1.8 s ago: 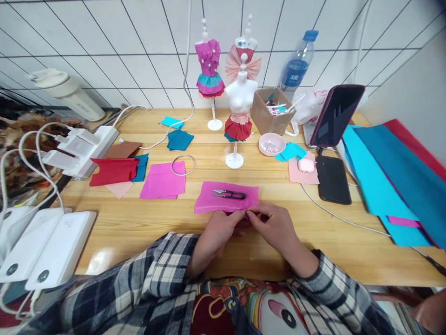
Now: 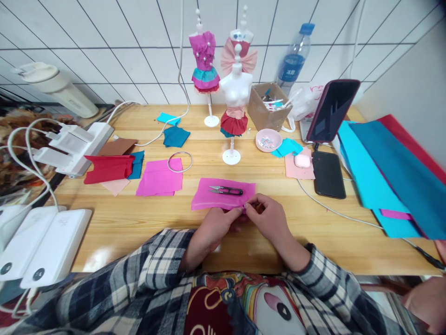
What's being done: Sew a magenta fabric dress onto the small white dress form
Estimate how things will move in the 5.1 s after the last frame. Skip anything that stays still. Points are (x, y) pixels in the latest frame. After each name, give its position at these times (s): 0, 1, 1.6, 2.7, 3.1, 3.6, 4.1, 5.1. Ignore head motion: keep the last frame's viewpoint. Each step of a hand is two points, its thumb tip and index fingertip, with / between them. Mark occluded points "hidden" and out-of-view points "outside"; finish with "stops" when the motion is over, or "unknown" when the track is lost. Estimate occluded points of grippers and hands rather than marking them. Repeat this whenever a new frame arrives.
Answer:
magenta fabric piece with folded hem: (223, 195) (219, 200) (218, 200) (220, 190) (223, 188) (223, 187) stops
left hand: (246, 208)/(250, 209) (237, 216)/(238, 217) (237, 216)/(236, 217) (175, 192)/(197, 181) (188, 195)/(198, 188) (196, 206)/(200, 183) (199, 206)/(202, 182) (201, 196)/(200, 189)
right hand: (247, 207)/(247, 208) (281, 123)/(280, 122) (283, 111)/(276, 106) (244, 205)/(237, 195) (252, 214)/(244, 198) (252, 204)/(244, 200) (253, 202)/(247, 201) (252, 194)/(251, 196)

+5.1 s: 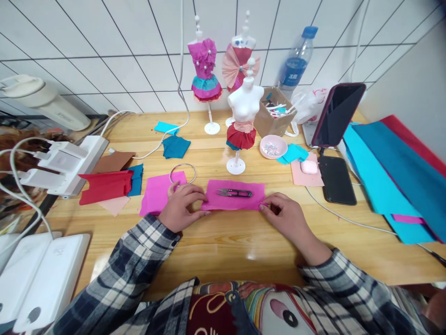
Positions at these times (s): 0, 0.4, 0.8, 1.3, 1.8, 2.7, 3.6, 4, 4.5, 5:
left hand: (209, 211)/(207, 203) (208, 203)/(205, 202) (209, 203)/(205, 201) (223, 225)/(229, 202) (236, 243)/(239, 207) (235, 243)/(240, 208) (234, 244)/(239, 208) (223, 234)/(225, 203) (222, 235)/(225, 204) (219, 233)/(223, 204)
right hand: (262, 205)/(261, 207) (261, 205)/(266, 211) (260, 205)/(267, 212) (260, 207)/(265, 212) (261, 204)/(267, 211) (246, 228)/(242, 203) (249, 235)/(244, 206) (245, 233)/(241, 204) (246, 232)/(240, 205) (253, 209)/(250, 206)

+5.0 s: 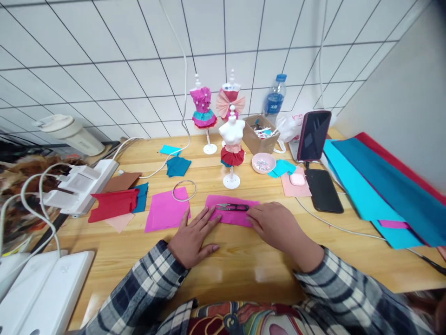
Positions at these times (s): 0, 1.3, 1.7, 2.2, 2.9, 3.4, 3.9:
magenta fabric piece with folded hem: (232, 212) (216, 212) (241, 221) (225, 218) (241, 229) (246, 179) (257, 200)
black thread snips: (234, 207) (258, 186) (258, 186) (258, 186) (258, 186) hidden hidden
small white dress form with red and teal skirt: (232, 147) (232, 147) (232, 147) (232, 147) (232, 147) (240, 138) (240, 182)
left hand: (218, 245)/(222, 216) (210, 225)/(208, 209) (249, 268)/(252, 255) (221, 226)/(223, 225) (195, 184)/(200, 171) (239, 149)/(247, 126) (243, 178)/(240, 158)
right hand: (249, 219)/(246, 217) (236, 211)/(231, 212) (245, 205)/(249, 188) (251, 211)/(252, 195) (236, 212)/(235, 215) (231, 160)/(225, 159) (248, 185)/(249, 187)

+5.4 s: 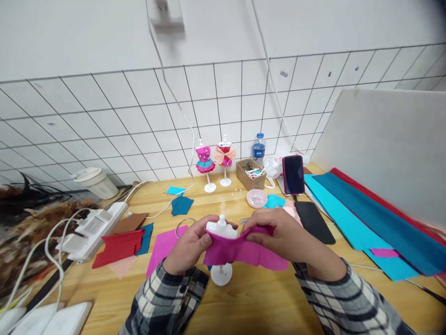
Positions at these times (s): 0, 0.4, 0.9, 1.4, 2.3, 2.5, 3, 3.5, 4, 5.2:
magenta fabric piece with folded hem: (240, 249) (232, 249) (227, 256) (227, 257) (231, 261) (235, 262) (230, 270) (223, 248) (219, 252) (260, 267)
small white dress form with red and teal skirt: (222, 246) (218, 245) (215, 252) (211, 246) (215, 249) (213, 248) (208, 247) (210, 246) (212, 245) (209, 228)
left hand: (211, 236)/(224, 223) (208, 237)/(219, 223) (202, 255)/(219, 230) (192, 232)/(217, 228) (206, 230)/(224, 227) (201, 232)/(221, 227) (204, 230)/(214, 232) unknown
right hand: (245, 239)/(240, 237) (242, 246)/(238, 239) (234, 250)/(232, 247) (234, 250)/(232, 245) (232, 248)/(232, 249) (229, 245)/(228, 247) (220, 248)/(226, 244) (232, 238)/(237, 236) (238, 238)/(238, 238) (247, 249)/(254, 245)

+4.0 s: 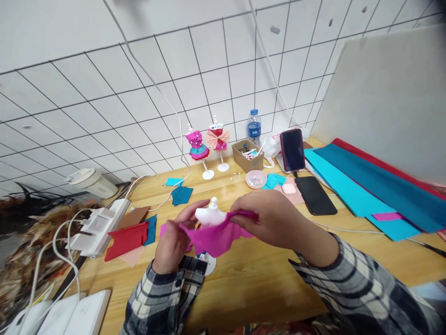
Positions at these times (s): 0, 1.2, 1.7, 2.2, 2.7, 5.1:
magenta fabric piece with folded hem: (215, 235) (262, 243) (260, 256) (222, 227) (235, 216) (228, 255)
small white dress form with red and teal skirt: (210, 230) (207, 214) (195, 210) (212, 201) (215, 204) hidden
left hand: (172, 223)/(204, 204) (201, 210)/(204, 204) (187, 204)/(191, 192) (216, 202)/(210, 183) (224, 205)/(223, 193) unknown
right hand: (233, 220)/(233, 220) (248, 228)/(255, 224) (248, 239)/(248, 236) (216, 210)/(218, 193) (224, 195)/(223, 182) (227, 241)/(201, 225)

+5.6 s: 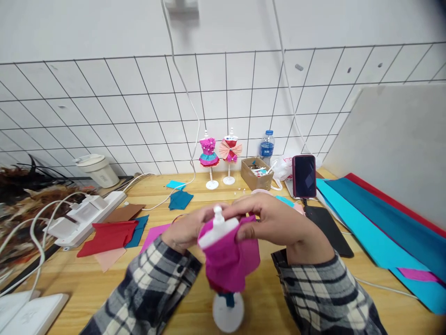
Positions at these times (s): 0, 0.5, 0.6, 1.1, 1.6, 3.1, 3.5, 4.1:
magenta fabric piece with folded hem: (229, 254) (231, 215) (235, 215) (232, 210) (228, 212) (222, 256) (221, 260) (215, 214)
small white dress form with red and teal skirt: (222, 259) (223, 215) (217, 216) (219, 216) (214, 217) hidden (212, 264) (214, 217)
right hand: (229, 241)/(212, 226) (229, 198)/(223, 185) (232, 204)/(227, 190) (237, 194)/(236, 194) (235, 200)/(232, 199) (219, 247)/(204, 227) (219, 243)/(208, 236) (215, 196)/(223, 193)

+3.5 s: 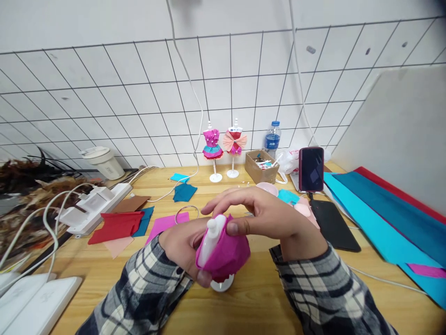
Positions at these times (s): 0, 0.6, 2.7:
magenta fabric piece with folded hem: (226, 249) (219, 205) (219, 199)
small white dress form with red and teal skirt: (216, 253) (218, 207) hidden
left hand: (221, 272)/(234, 254) (219, 191)/(222, 181) unknown
right hand: (223, 233)/(213, 226) (219, 186)/(227, 184) (224, 185)/(230, 188)

